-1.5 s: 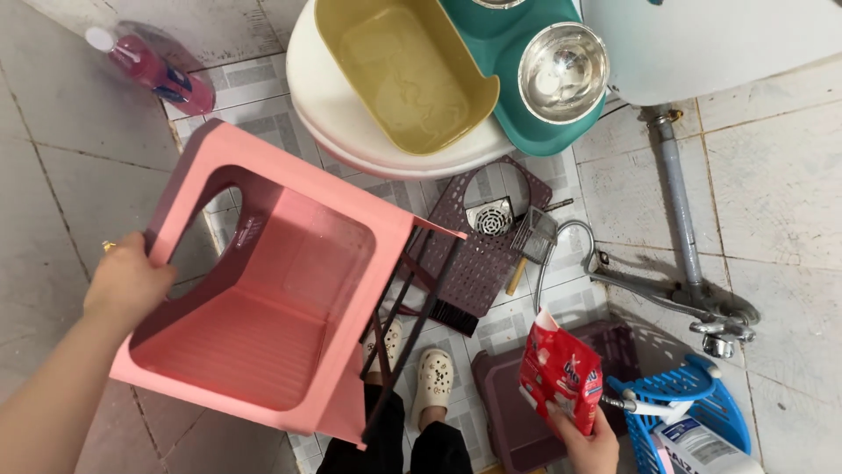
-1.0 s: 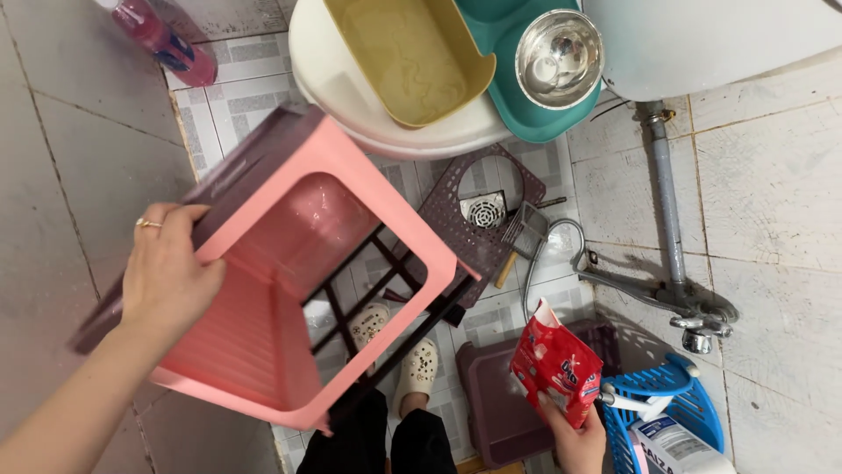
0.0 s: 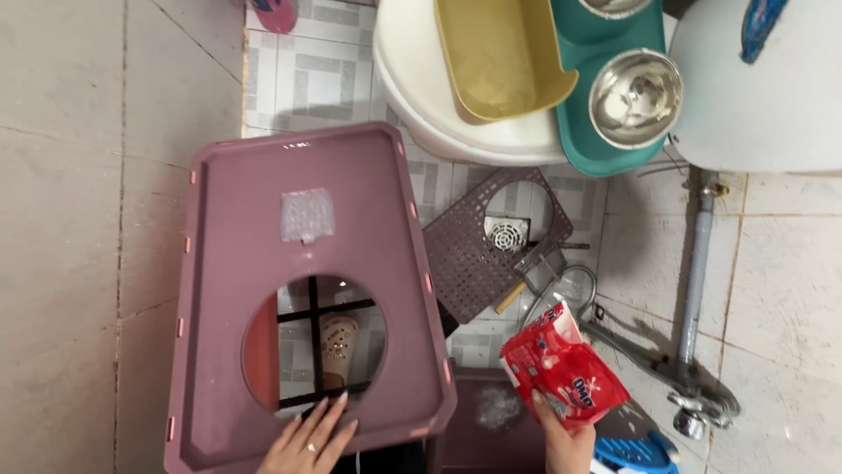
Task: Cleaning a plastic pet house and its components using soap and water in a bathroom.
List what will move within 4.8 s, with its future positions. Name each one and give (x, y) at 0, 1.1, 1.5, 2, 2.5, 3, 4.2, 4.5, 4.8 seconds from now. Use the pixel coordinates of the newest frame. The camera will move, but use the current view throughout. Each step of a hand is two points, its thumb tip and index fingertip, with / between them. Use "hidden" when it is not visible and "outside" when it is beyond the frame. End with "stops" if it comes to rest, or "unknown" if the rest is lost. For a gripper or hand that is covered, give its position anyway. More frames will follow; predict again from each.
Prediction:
pink and mauve plastic pet house: (309, 290) (289, 193) (269, 196) (250, 236) stops
red detergent powder bag: (563, 371) (370, 180) (407, 251) (590, 151) (622, 169) (778, 217) (739, 224) (764, 220) (711, 151)
left hand: (334, 442)/(347, 417) (287, 352)/(301, 316) (273, 320)/(275, 296) (291, 302)/(290, 283) (322, 249)/(322, 230) (409, 311)/(405, 292) (449, 314)/(444, 295) (437, 316)/(431, 295) (422, 314)/(418, 289)
right hand: (539, 402)/(554, 387) (388, 243)/(416, 210) (407, 308)/(431, 280) (546, 218)/(575, 208) (588, 223)/(619, 211) (739, 252)/(760, 253) (729, 272)/(754, 270) (756, 272)/(788, 263) (725, 223)/(762, 190)

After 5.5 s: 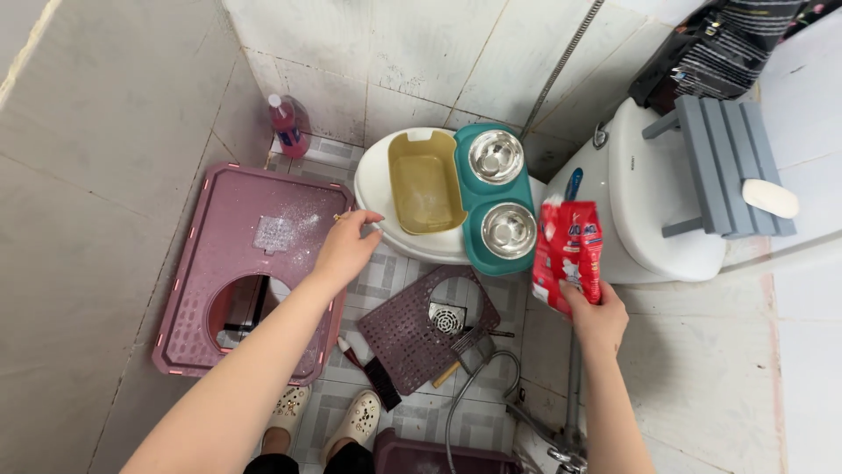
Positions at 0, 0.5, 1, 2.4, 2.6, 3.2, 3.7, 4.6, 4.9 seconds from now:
red detergent powder bag: (567, 253) (593, 249) (643, 176) (696, 91) (691, 92) (679, 127) (668, 159) stops
left hand: (380, 236)/(380, 224) (394, 233)/(394, 220) (417, 202)/(415, 190) (464, 124)/(465, 118) (464, 126)/(466, 120) (466, 136)/(469, 129) (562, 160)/(569, 132) (657, 162)/(633, 134) (666, 165)/(636, 128)
right hand: (563, 284)/(581, 284) (571, 281)/(589, 277) (583, 217)/(605, 210) (701, 106)/(718, 114) (706, 110)/(714, 117) unknown

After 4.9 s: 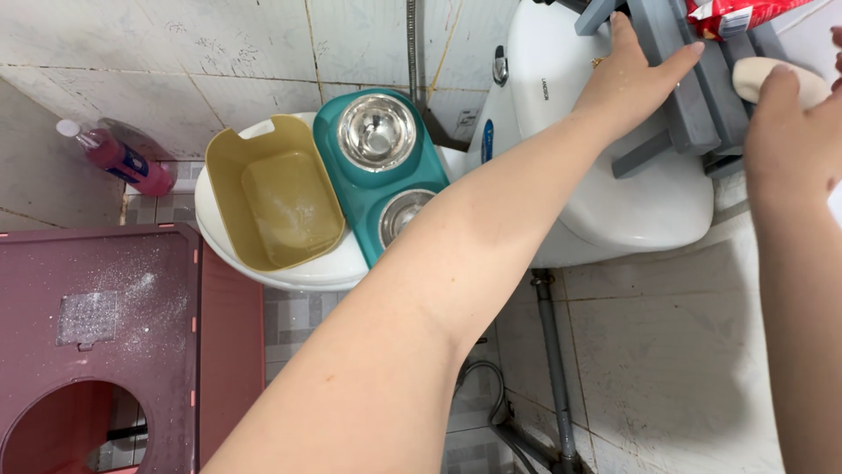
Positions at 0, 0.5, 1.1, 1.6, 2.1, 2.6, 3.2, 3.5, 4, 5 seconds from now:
maroon scrub brush with black bristles: (323, 463) (323, 463) (323, 463) (326, 424) (338, 439) (381, 458) (395, 464) (352, 441) (322, 440) (332, 447)
left hand: (689, 53)/(614, 13) (568, 111)/(541, 64) (323, 383)/(330, 371) (296, 439)/(296, 427) (305, 449)/(304, 447) outside outside (328, 462)/(330, 469) (303, 462)/(309, 471) outside
right hand: (788, 76)/(822, 50) (534, 288)/(560, 261) (389, 426)/(389, 414) unknown

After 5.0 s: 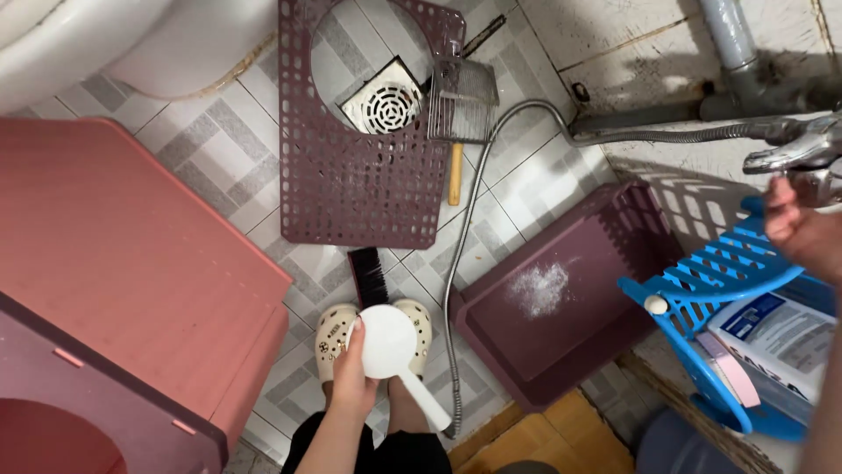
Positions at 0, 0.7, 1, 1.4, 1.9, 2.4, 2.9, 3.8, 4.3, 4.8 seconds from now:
maroon scrub brush with black bristles: (370, 283) (367, 276) (366, 282) (366, 317) (375, 338) (359, 281) (368, 259) (400, 168) (262, 185) (397, 170)
white shower head with hose: (389, 345) (377, 330) (376, 327) (422, 371) (417, 345) (407, 330) stops
mauve perforated panel with round hole: (366, 138) (366, 138) (366, 138) (366, 138) (366, 138) (347, 187) (328, 171) (338, 207) (317, 249) (293, 298)
left hand: (355, 330)/(370, 331) (348, 315)/(362, 322) (355, 313)/(366, 325) (389, 339)/(376, 345) (357, 319)/(352, 319) (297, 282)/(316, 279) (283, 282)/(298, 275) (296, 308)/(298, 296) unknown
right hand: (824, 184)/(777, 186) (797, 202)/(793, 180) (660, 206)/(663, 179) (436, 415)/(442, 388) (387, 376)/(402, 361) (351, 333)/(407, 286) (409, 319)/(407, 280) (435, 231)/(433, 201) (332, 233)/(330, 233) (431, 207)/(426, 201)

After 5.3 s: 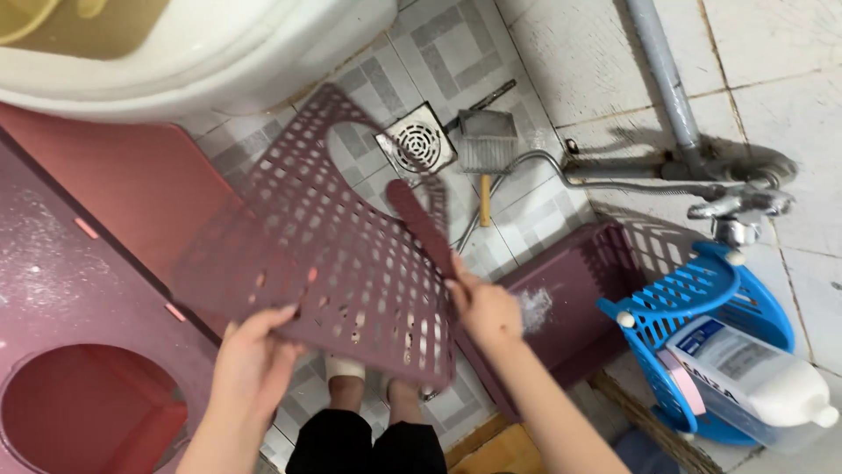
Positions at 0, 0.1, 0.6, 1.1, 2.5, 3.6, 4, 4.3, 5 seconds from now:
maroon scrub brush with black bristles: (425, 237) (403, 251) (414, 238) (570, 276) (364, 236) (393, 240) (439, 246) (443, 303) (280, 346)
mauve perforated panel with round hole: (335, 250) (334, 235) (335, 215) (389, 253) (339, 266) (294, 295) (313, 277) (316, 260) (308, 264)
left hand: (286, 317)/(282, 287) (293, 270)/(285, 265) (316, 266)/(317, 267) (337, 328)/(373, 283) (305, 330)/(299, 314) (268, 376)/(262, 359) (280, 367)/(267, 338) (295, 346)/(282, 321) (335, 401)/(339, 386)
right hand: (458, 283)/(464, 253) (433, 307)/(435, 275) (431, 284)/(433, 263) (563, 320)/(578, 300) (390, 279)/(391, 258) (401, 271)/(403, 250) (451, 276)/(450, 261) (458, 342)/(462, 317) (371, 467)/(333, 409)

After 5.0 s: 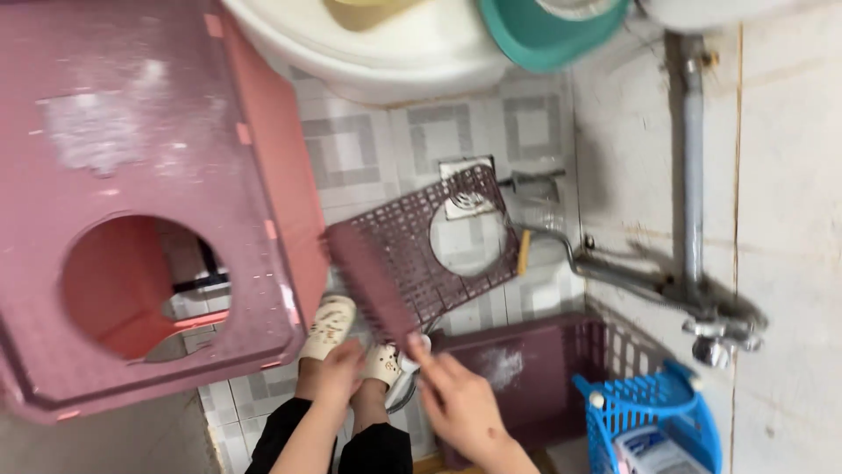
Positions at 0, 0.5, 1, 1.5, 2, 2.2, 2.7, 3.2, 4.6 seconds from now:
pink and mauve plastic pet house: (151, 198) (151, 198) (186, 173) (211, 141) (195, 163) (175, 163) (178, 159) (187, 172) (156, 152)
maroon scrub brush with black bristles: (378, 290) (117, 160) outside outside outside (110, 93) (55, 45) (229, 211) outside
left hand: (353, 352)/(354, 343) (47, 423)/outside outside outside outside outside outside outside outside
right hand: (423, 384)/(412, 338) (192, 279)/(161, 212) (31, 290)/outside outside (52, 99)/(25, 19) (189, 224)/(140, 147) (122, 203)/(92, 114) (269, 329)/(265, 259) (17, 434)/outside

